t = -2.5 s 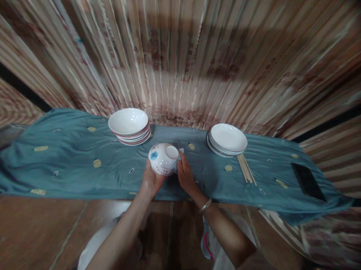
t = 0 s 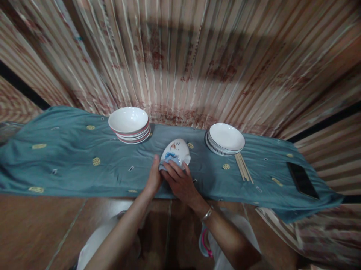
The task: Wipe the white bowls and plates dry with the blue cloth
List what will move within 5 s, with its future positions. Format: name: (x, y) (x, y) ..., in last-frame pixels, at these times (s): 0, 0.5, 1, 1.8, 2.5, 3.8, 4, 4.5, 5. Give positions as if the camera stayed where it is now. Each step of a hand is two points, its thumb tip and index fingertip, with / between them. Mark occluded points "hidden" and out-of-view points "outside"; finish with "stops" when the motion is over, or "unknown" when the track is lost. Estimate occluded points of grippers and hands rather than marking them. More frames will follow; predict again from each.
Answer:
small blue cloth: (169, 162) (177, 158) (179, 157) (180, 154) (185, 151) (189, 154) (189, 154) (188, 157) (185, 159)
left hand: (157, 155)/(167, 155) (160, 157)/(166, 154) (161, 156)/(169, 156) (167, 157)/(171, 165) (167, 156)/(174, 162) (163, 155)/(169, 156) (162, 154)/(169, 156) (158, 153)/(165, 153) (154, 153)/(161, 148)
right hand: (168, 178)/(159, 172) (171, 173)/(165, 162) (172, 170)/(168, 156) (177, 164)/(176, 148) (182, 159)/(182, 143) (191, 150)/(187, 143) (191, 151)/(186, 144) (189, 152)/(184, 146) (187, 155)/(182, 148)

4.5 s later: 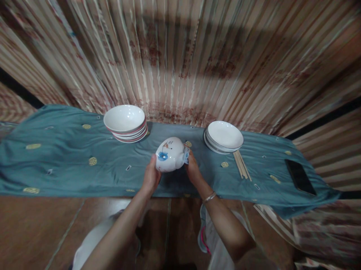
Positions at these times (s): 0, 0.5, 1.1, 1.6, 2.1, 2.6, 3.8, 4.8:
white bowl with blue flower pattern: (170, 154) (166, 154) (162, 156) (161, 156) (160, 156) (161, 155) (166, 152) (165, 153)
small blue cloth: (186, 155) (183, 157) (175, 159) (173, 163) (170, 166) (165, 165) (172, 156) (170, 160)
left hand: (155, 151)/(163, 151) (151, 152)/(159, 147) (147, 155)/(157, 148) (145, 155)/(156, 147) (144, 155)/(154, 148) (145, 155)/(155, 148) (151, 153)/(160, 147) (150, 154)/(159, 148)
right hand: (187, 150)/(183, 144) (185, 153)/(180, 147) (176, 159)/(177, 149) (169, 167)/(176, 153) (168, 177)/(171, 159) (167, 175)/(159, 164) (168, 166)/(169, 149) (167, 173)/(167, 157)

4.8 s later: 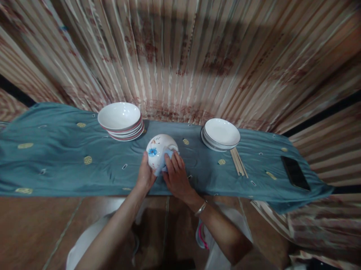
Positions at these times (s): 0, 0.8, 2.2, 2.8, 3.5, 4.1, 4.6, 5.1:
small blue cloth: (166, 158) (171, 157) (171, 158) (174, 158) (176, 160) (171, 162) (179, 160) (170, 168)
right hand: (163, 171)/(163, 155) (168, 166)/(170, 151) (167, 164)/(169, 149) (171, 163)/(174, 149) (181, 163)/(175, 153) (174, 164)/(168, 153) (183, 157)/(180, 148) (176, 163)/(175, 153)

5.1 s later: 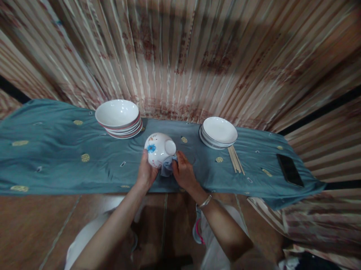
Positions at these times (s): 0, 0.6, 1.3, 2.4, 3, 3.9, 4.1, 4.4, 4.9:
white bowl with blue flower pattern: (160, 149) (159, 149) (170, 145) (214, 164) (222, 167) (226, 169) stops
small blue cloth: (168, 165) (165, 169) (179, 167) (236, 179) (245, 180) (196, 168) (172, 174) (152, 155) (143, 132)
left hand: (145, 149)/(154, 142) (153, 146)/(157, 142) (177, 155)/(172, 151) (200, 175)/(199, 156) (208, 182)/(208, 162) (168, 154)/(156, 138) (147, 148)/(129, 133) (127, 143)/(111, 130) (117, 137)/(104, 125)
right hand: (174, 161)/(173, 151) (171, 168)/(170, 156) (186, 160)/(179, 153) (230, 162)/(226, 166) (238, 162)/(233, 162) (194, 152)/(189, 148) (171, 159)/(164, 156) (149, 139)/(146, 141) (135, 118)/(137, 116)

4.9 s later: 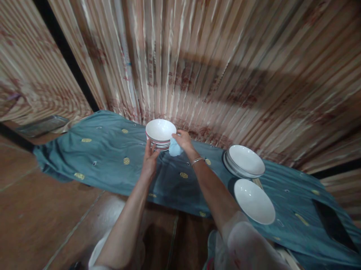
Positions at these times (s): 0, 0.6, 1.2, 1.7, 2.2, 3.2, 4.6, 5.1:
small blue cloth: (175, 147) (176, 147) (187, 158) (203, 197) (209, 174) (184, 173) (204, 166) (204, 172)
white bowl: (161, 130) (161, 131) (178, 132) (195, 171) (194, 172) (195, 171) stops
left hand: (161, 148)/(151, 136) (159, 146)/(156, 139) (168, 157)/(164, 144) (183, 183)/(180, 172) (184, 180)/(178, 172) (184, 176)/(178, 165) (186, 176)/(179, 166) (189, 177)/(183, 165)
right hand: (173, 135)/(173, 133) (174, 135)/(173, 131) (191, 143)/(193, 134) (207, 179)/(205, 173) (213, 166)/(213, 160) (186, 178)/(179, 170) (203, 172)/(201, 172) (206, 179)/(203, 177)

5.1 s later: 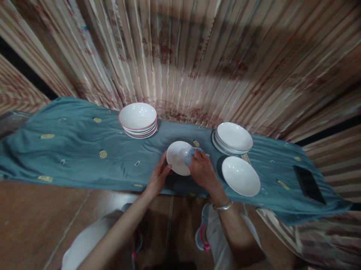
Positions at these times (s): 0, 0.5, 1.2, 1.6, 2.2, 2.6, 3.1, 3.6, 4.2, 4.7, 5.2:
small blue cloth: (190, 156) (186, 164) (177, 157) (185, 146) (193, 150) (193, 156) (191, 163) (182, 160) (182, 156) (188, 158) (183, 162)
white bowl: (181, 158) (184, 158) (186, 158) (186, 162) (188, 161) stops
left hand: (173, 164)/(168, 152) (176, 163)/(171, 150) (175, 163)/(173, 150) (180, 168)/(179, 153) (181, 169)/(180, 153) (180, 168)/(180, 152) (180, 167)/(179, 151) (180, 167)/(179, 152) (181, 170)/(179, 153) stops
right hand: (192, 163)/(190, 161) (187, 167)/(183, 170) (178, 161)/(171, 153) (186, 153)/(181, 144) (195, 153)/(193, 145) (197, 159)/(195, 152) (192, 171)/(187, 166) (183, 166)/(178, 163) (185, 155)/(180, 150) (189, 164)/(186, 161) (183, 166)/(181, 159)

